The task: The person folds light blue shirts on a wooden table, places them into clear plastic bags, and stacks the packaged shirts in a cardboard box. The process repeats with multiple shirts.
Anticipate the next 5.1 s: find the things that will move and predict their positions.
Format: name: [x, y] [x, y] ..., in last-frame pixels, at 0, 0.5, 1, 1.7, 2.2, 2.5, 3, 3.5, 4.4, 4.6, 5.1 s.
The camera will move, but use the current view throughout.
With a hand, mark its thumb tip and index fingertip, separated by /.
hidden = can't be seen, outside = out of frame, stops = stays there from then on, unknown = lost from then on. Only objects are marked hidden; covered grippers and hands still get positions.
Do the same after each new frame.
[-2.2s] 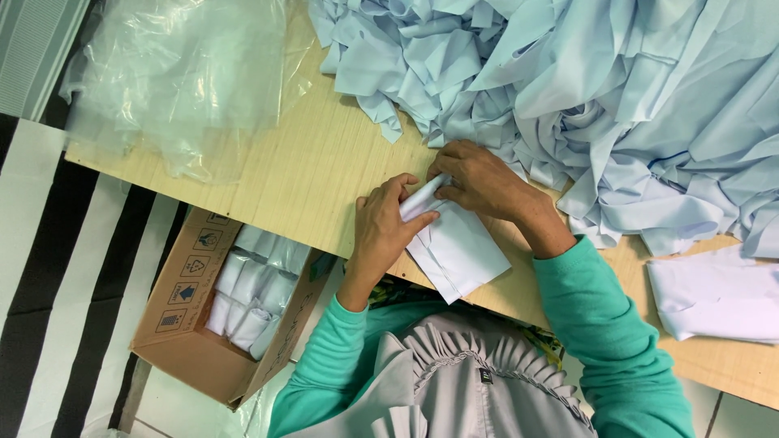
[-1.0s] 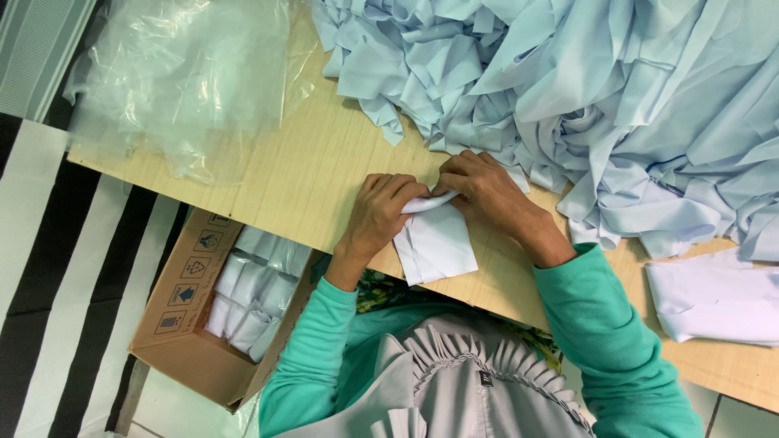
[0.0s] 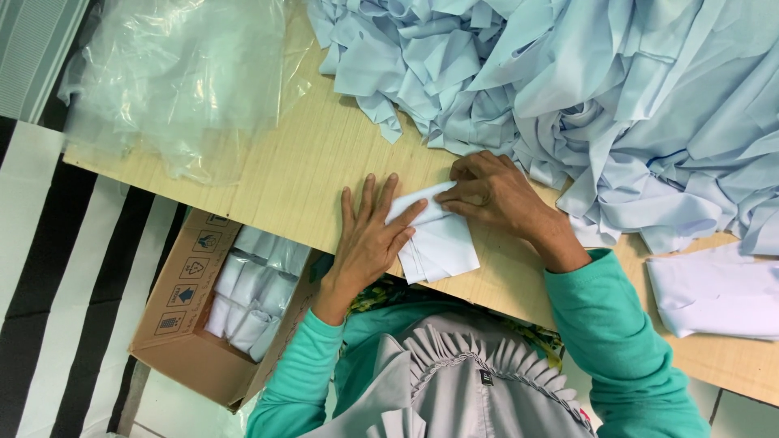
small rolled light blue cloth: [433, 232] [436, 233] [434, 231] [428, 224] [427, 226] [426, 225] [427, 228] [422, 217] [422, 217] [424, 219] [424, 224]
left hand: [413, 228]/[426, 200] [425, 216]/[423, 204] [425, 218]/[412, 193] [410, 209]/[415, 198] [384, 214]/[418, 216] [380, 235]/[417, 220] [416, 233]/[414, 202] [408, 221]/[410, 199] [409, 238]/[419, 228] [414, 240]/[417, 232] [414, 239]/[414, 217]
right hand: [448, 205]/[442, 198] [446, 206]/[443, 192] [436, 212]/[437, 178] [446, 204]/[443, 192] [466, 210]/[449, 213] [463, 211]/[450, 215] [446, 221]/[442, 195] [445, 210]/[435, 186] [457, 230]/[447, 225] [446, 228]/[449, 219] [442, 231]/[439, 213]

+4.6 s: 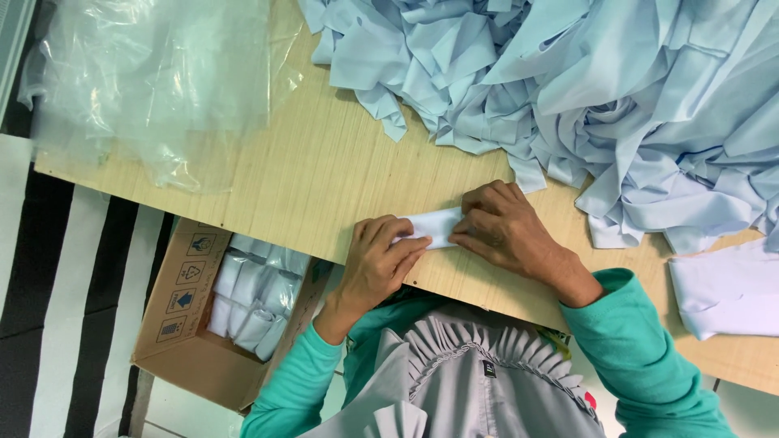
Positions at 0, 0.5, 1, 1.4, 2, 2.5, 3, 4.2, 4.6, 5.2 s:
small rolled light blue cloth: [432, 227] [432, 233] [369, 181] [280, 157] [318, 122] [413, 147] [466, 210] [459, 217] [452, 205] [421, 193]
clear plastic bag: hidden hidden hidden hidden [199, 94] [285, 138] [334, 175] [342, 198] [346, 185] [359, 211]
left hand: [422, 251]/[425, 242] [422, 249]/[421, 224] [358, 180]/[357, 171] [261, 158]/[259, 143] [238, 132]/[240, 134] [343, 181]/[345, 191] [405, 200]/[408, 202] [410, 189]/[411, 199] [421, 191]/[414, 203] [411, 215]/[396, 163]
right hand: [456, 236]/[458, 226] [452, 239]/[448, 220] [389, 189]/[388, 173] [295, 162]/[293, 143] [326, 133]/[332, 113] [432, 160]/[432, 140] [486, 223]/[481, 200] [479, 225]/[481, 203] [470, 211]/[469, 191] [445, 204]/[449, 182]

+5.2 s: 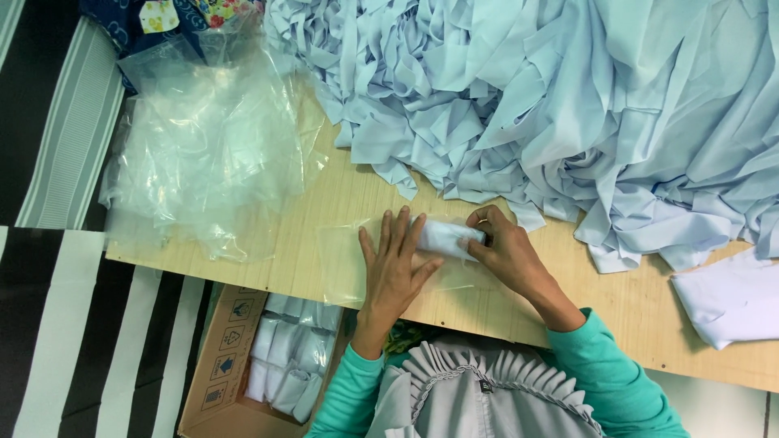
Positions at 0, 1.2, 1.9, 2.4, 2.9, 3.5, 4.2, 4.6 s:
small rolled light blue cloth: [447, 238] [362, 245] [341, 254] [311, 264] [309, 275] [324, 224] [304, 225] [293, 226]
clear plastic bag: [396, 260] [367, 264] [358, 261] [329, 269] [334, 275] [375, 209] [355, 207] [355, 207]
long light blue cloth piece: [734, 299] [734, 299] [734, 299] [734, 299] [734, 299] [734, 299] [698, 289] [599, 292]
left hand: [441, 259]/[423, 215] [448, 268]/[427, 223] [365, 268]/[332, 242] [379, 272]/[336, 238] [381, 274]/[347, 236] [380, 226]/[352, 192] [559, 277]/[564, 246] [640, 304]/[632, 293]
right hand: [470, 246]/[470, 226] [428, 253]/[417, 170] [393, 261]/[393, 179] [371, 274]/[348, 185] [370, 260]/[350, 198] [556, 276]/[542, 250] [704, 324]/[717, 306] [646, 340]/[638, 308]

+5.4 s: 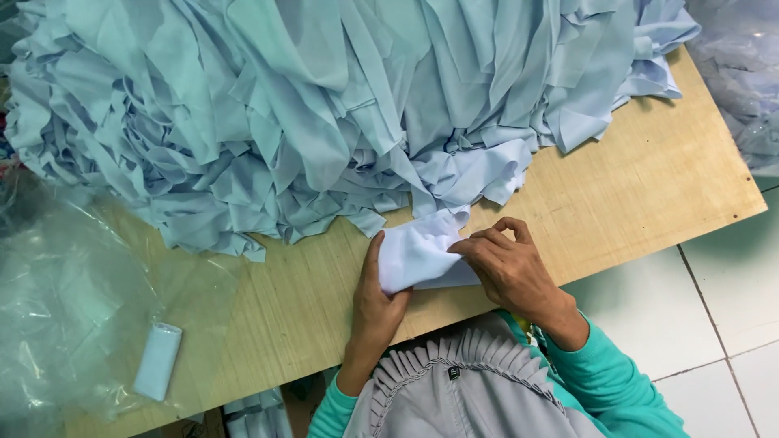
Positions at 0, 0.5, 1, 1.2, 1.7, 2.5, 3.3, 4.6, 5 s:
long light blue cloth piece: [427, 253] [385, 251] [375, 281] [371, 283] [379, 283] [391, 300] [388, 308] [389, 296] [389, 295]
left hand: [407, 283]/[376, 230] [307, 256]/[309, 243] [299, 339]/[319, 316] [281, 344]/[296, 325] [322, 299]/[305, 281] [300, 370]/[317, 353] [304, 373]/[331, 356] [319, 373]/[309, 384] [314, 371]/[309, 384]
right hand: [465, 252]/[451, 251] [495, 227]/[470, 224] [478, 285]/[456, 268] [474, 277]/[462, 262] [459, 272]/[447, 250] [489, 302]/[469, 308] [484, 308]/[470, 307] [476, 283]/[477, 261] [480, 275]/[484, 270]

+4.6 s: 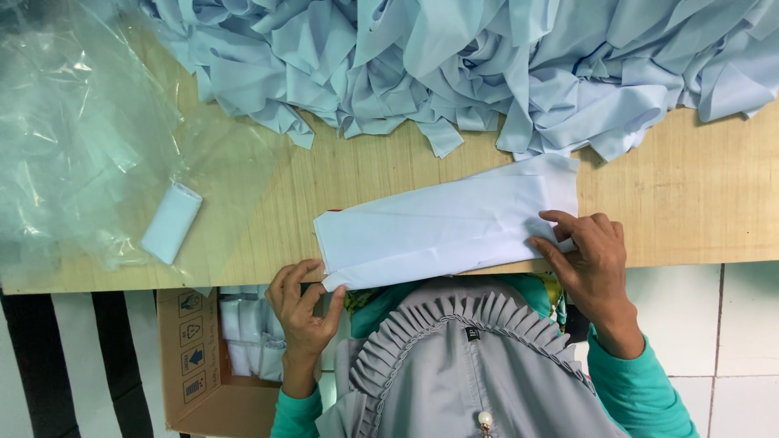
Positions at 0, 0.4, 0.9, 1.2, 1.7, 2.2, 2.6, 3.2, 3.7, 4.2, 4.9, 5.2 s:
long light blue cloth piece: [450, 227] [450, 227] [448, 229] [449, 230] [448, 233] [448, 232] [444, 219] [436, 215] [434, 212] [438, 209] [446, 219] [446, 221]
left hand: [342, 284]/[328, 292] [338, 281]/[328, 292] [337, 279]/[329, 291] [336, 281]/[329, 291] [311, 280]/[332, 282] [348, 234]/[328, 240] [323, 210]/[319, 205] [311, 187]/[314, 190] [328, 196]/[314, 180] [335, 192]/[324, 182] [325, 204]/[327, 195] [312, 214]/[324, 213]
right hand: [534, 241]/[545, 218] [542, 234]/[550, 230] [573, 242]/[572, 238] [548, 256]/[563, 229] [586, 273]/[560, 270] [538, 202]/[560, 200] [546, 173]/[557, 166] [547, 150]/[576, 151] [535, 167]/[549, 162] [540, 161]/[573, 144] [543, 162]/[551, 148] [564, 171]/[563, 170]

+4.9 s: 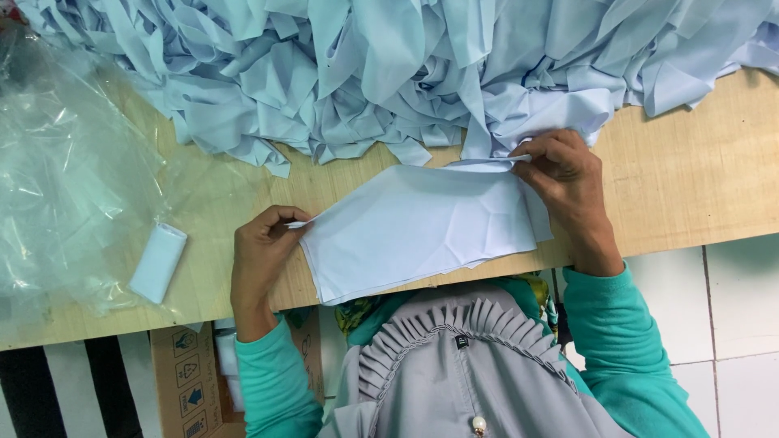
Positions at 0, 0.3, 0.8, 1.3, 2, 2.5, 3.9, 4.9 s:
long light blue cloth piece: [422, 229] [423, 230] [416, 229] [417, 223] [418, 239] [421, 243] [425, 241] [413, 244]
left hand: [306, 226]/[307, 218] [295, 237]/[305, 235] [310, 221]/[302, 198] [302, 212]/[301, 205] [295, 249]/[306, 249] [302, 254]/[312, 253] [475, 223]/[487, 211] [497, 226]/[501, 205]
right hand: [507, 165]/[512, 152] [527, 172]/[526, 171] [506, 160]/[497, 132] [490, 161]/[497, 124] [521, 200]/[508, 200] [524, 211]/[506, 209] [563, 198]/[554, 179] [512, 210]/[519, 173]

